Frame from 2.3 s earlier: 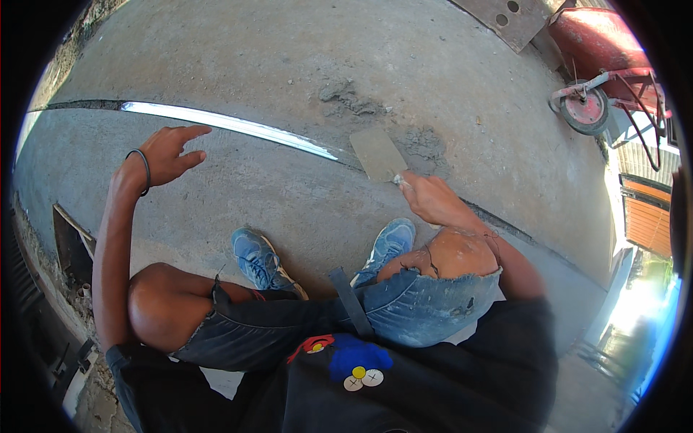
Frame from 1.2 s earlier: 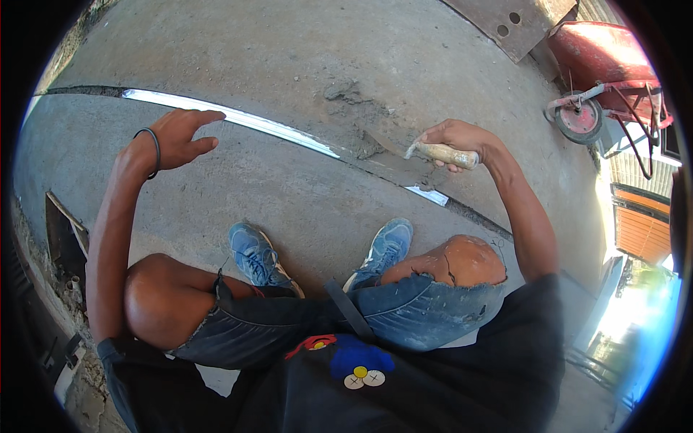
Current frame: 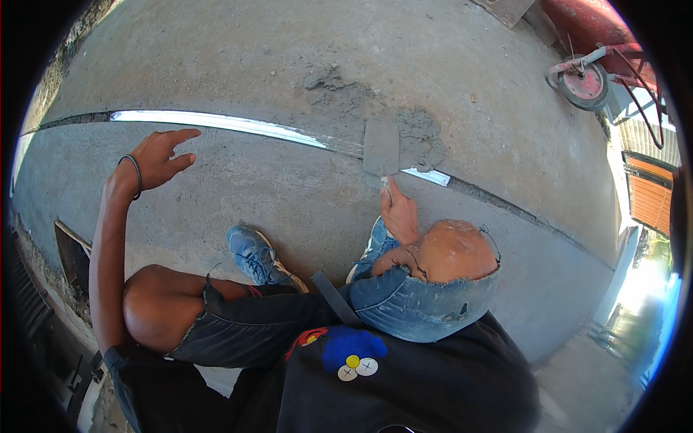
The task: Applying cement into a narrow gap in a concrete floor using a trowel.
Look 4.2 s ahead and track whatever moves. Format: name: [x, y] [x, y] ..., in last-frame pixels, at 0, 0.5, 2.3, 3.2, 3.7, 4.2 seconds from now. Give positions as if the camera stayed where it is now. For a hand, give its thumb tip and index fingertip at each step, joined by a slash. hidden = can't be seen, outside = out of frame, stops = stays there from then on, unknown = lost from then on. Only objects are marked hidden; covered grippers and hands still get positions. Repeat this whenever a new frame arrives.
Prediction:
metal trowel with wooden handle: [382, 154] [396, 156] [453, 173] [443, 150] [326, 116] [414, 143]
right hand: [382, 191]/[387, 177] [395, 196]/[400, 179] [484, 188]/[474, 172] [476, 157]/[470, 148] [370, 120]/[359, 107] [444, 168]/[439, 154]

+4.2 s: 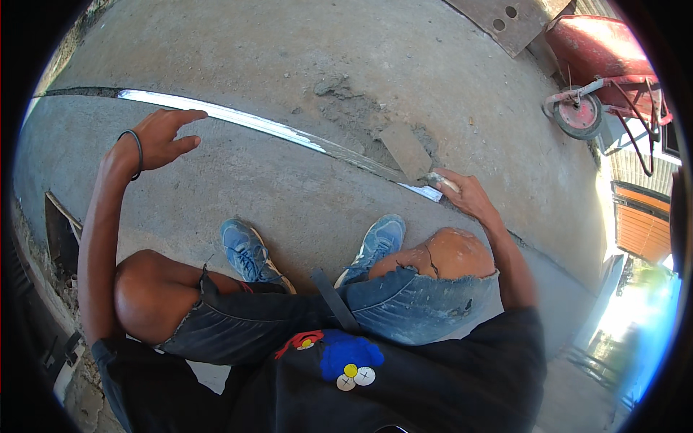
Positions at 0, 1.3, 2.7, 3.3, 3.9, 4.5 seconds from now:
metal trowel with wooden handle: [413, 158] [318, 155] [309, 154] [326, 146] [415, 130] [373, 133]
left hand: [190, 140]/[197, 114] [191, 140]/[198, 113] [379, 44]/[382, 20] [374, 53]/[377, 26] [371, 58]/[373, 32] [372, 59]/[373, 31]
right hand: [439, 183]/[435, 170] [327, 194]/[332, 177] [313, 193]/[322, 186] [330, 187]/[335, 184] [418, 167]/[423, 155] [394, 169]/[392, 151]

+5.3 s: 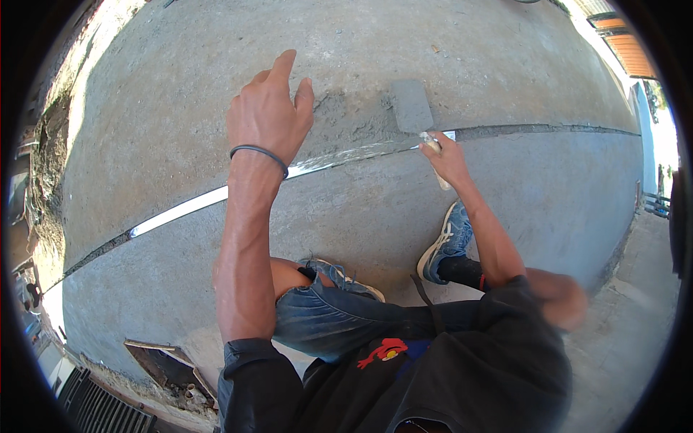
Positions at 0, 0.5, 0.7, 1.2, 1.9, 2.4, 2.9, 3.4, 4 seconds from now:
metal trowel with wooden handle: [415, 116] [370, 154] [395, 171] [305, 175] [319, 168] [387, 145] [415, 148] [300, 167] [429, 144]
right hand: [421, 146]/[428, 134] [381, 182]/[386, 177] [406, 200]/[411, 194] [328, 205]/[334, 194] [334, 205]/[340, 196] [393, 186]/[399, 175] [413, 184]/[419, 176] [325, 206]/[326, 189] [435, 171]/[440, 164]

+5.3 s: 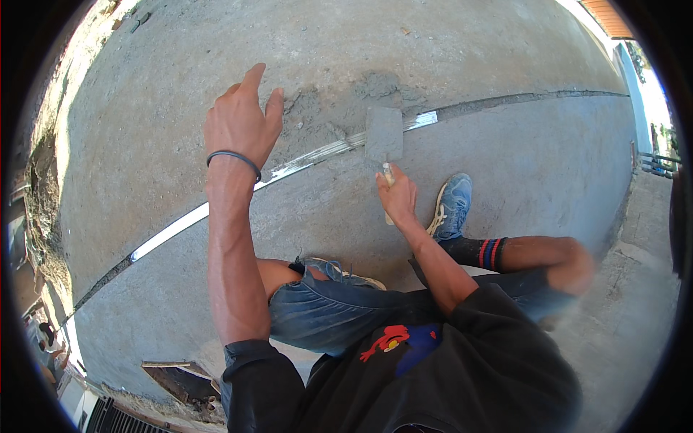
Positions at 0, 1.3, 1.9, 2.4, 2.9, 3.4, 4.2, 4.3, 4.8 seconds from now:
metal trowel with wooden handle: [384, 144] [368, 139] [338, 144] [307, 156] [252, 229] [405, 129] [330, 143] [378, 127] [264, 152]
left hand: [276, 90]/[256, 66] [267, 93]/[248, 71] [267, 94]/[247, 72] [266, 92]/[246, 69] [270, 83]/[249, 59] [259, 86]/[239, 63] [256, 86]/[236, 65] [254, 86]/[234, 64] [249, 91]/[227, 66]
right hand: [376, 174]/[387, 165] [378, 173]/[384, 164] [352, 175]/[357, 165] [329, 192]/[332, 176] [255, 230]/[256, 218] [397, 155]/[402, 148] [344, 167]/[345, 158] [373, 152]/[376, 142] [285, 166]/[290, 164]

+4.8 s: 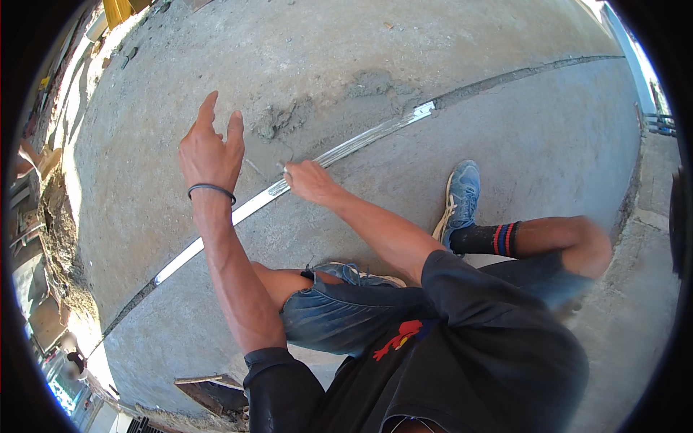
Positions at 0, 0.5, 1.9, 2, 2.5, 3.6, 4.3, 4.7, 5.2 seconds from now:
metal trowel with wooden handle: [269, 167] [317, 131] [404, 111] [404, 109] [381, 92] [311, 150] [351, 107] [299, 146] [372, 93]
left hand: [239, 114]/[215, 93] [245, 112]/[223, 91] [251, 110]/[230, 86] [248, 112]/[226, 89] [253, 110]/[229, 88] [255, 108]/[235, 86] [250, 106]/[228, 88] [240, 115]/[220, 94] [253, 112]/[232, 93]
right hand: [291, 177]/[296, 175] [344, 150]/[351, 147] [435, 131]/[434, 117] [433, 131]/[429, 118] [408, 115]/[409, 100] [344, 136]/[341, 132] [383, 102]/[375, 91] [324, 129]/[319, 127] [400, 80]/[392, 77]

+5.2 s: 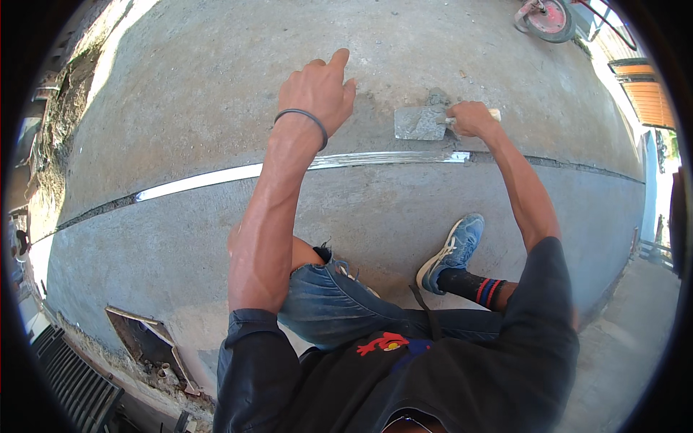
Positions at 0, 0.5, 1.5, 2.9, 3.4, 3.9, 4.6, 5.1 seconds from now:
metal trowel with wooden handle: [428, 122] [351, 136] [342, 129] [396, 136] [449, 118] [399, 118] [384, 122] [378, 125]
right hand: [457, 123]/[450, 118] [385, 135]/[378, 130] [375, 128]/[369, 118] [422, 143]/[422, 137] [463, 151]/[469, 140] [424, 151]/[426, 139] [412, 156]/[408, 141] [382, 149]/[391, 147]

